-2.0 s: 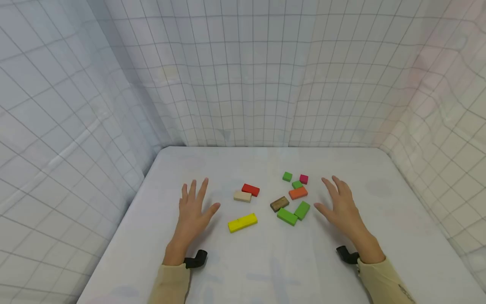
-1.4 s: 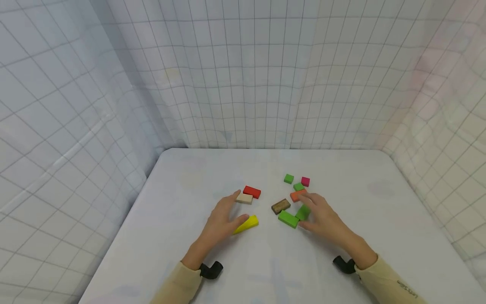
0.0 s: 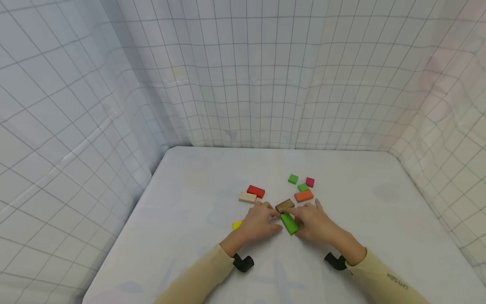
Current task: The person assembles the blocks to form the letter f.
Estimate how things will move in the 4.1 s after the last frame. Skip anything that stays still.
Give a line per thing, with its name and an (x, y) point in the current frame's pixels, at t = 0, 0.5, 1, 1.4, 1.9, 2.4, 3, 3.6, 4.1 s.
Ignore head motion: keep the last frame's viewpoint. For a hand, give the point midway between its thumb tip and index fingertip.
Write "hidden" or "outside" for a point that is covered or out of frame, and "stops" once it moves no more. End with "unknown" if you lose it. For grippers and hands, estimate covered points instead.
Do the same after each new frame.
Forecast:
green rectangular block: (289, 223) (286, 223) (284, 222) (280, 227) (273, 237) (271, 242) stops
left hand: (273, 223) (275, 226) (274, 225) (270, 230) (263, 239) (262, 243) (261, 244) (261, 244) (249, 233)
right hand: (280, 222) (277, 224) (275, 224) (273, 229) (266, 240) (264, 244) stops

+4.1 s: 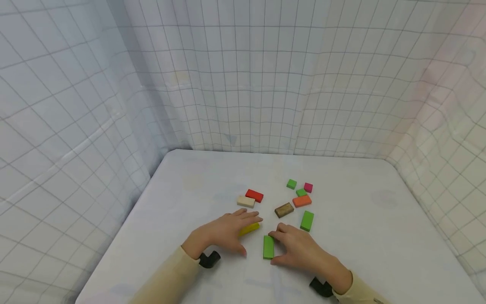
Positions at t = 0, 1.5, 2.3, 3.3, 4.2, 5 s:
long yellow block: (248, 230) (249, 224) (262, 220) (268, 220) stops
left hand: (247, 237) (241, 227) (254, 222) (261, 220) stops
right hand: (261, 250) (262, 249) (262, 248) (265, 247) (265, 248) (269, 241)

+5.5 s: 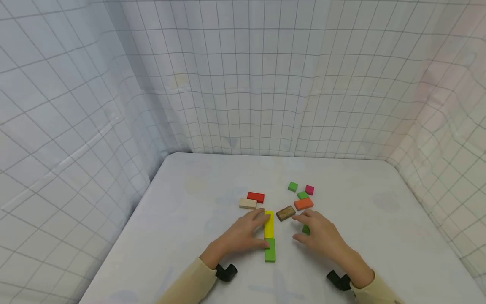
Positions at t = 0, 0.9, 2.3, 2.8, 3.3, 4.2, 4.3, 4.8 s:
green rectangular block: (307, 228) (309, 223) (307, 212) (296, 203) (286, 200) (273, 200) (272, 201) (270, 203)
right hand: (285, 228) (297, 223) (294, 213) (284, 204) (274, 201) (261, 201) stops

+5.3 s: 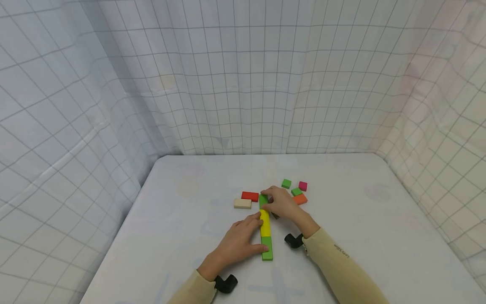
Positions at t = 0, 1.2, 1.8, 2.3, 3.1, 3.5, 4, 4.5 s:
cream wooden block: (242, 203) (242, 203) (242, 203) (247, 204) (250, 203) (253, 201) stops
left hand: (259, 236) (258, 236) (250, 219) (239, 206) (243, 203) (246, 200) stops

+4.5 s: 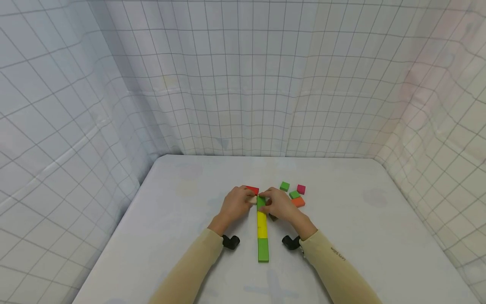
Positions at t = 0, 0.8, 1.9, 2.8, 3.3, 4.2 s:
red rectangular block: (251, 190) (251, 190) (251, 190) (251, 189) (254, 188) (268, 184)
left hand: (245, 200) (245, 200) (251, 214) (259, 225) stops
right hand: (250, 202) (251, 202) (249, 184) (245, 188) (247, 188) (260, 181)

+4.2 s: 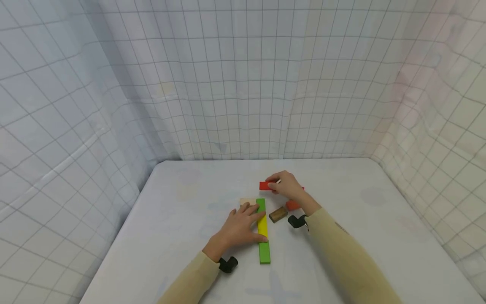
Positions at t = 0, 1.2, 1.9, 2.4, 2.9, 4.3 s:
red rectangular block: (267, 186) (271, 198) (272, 201) stops
right hand: (259, 183) (262, 198) (261, 203) (261, 204) (262, 201) (267, 216)

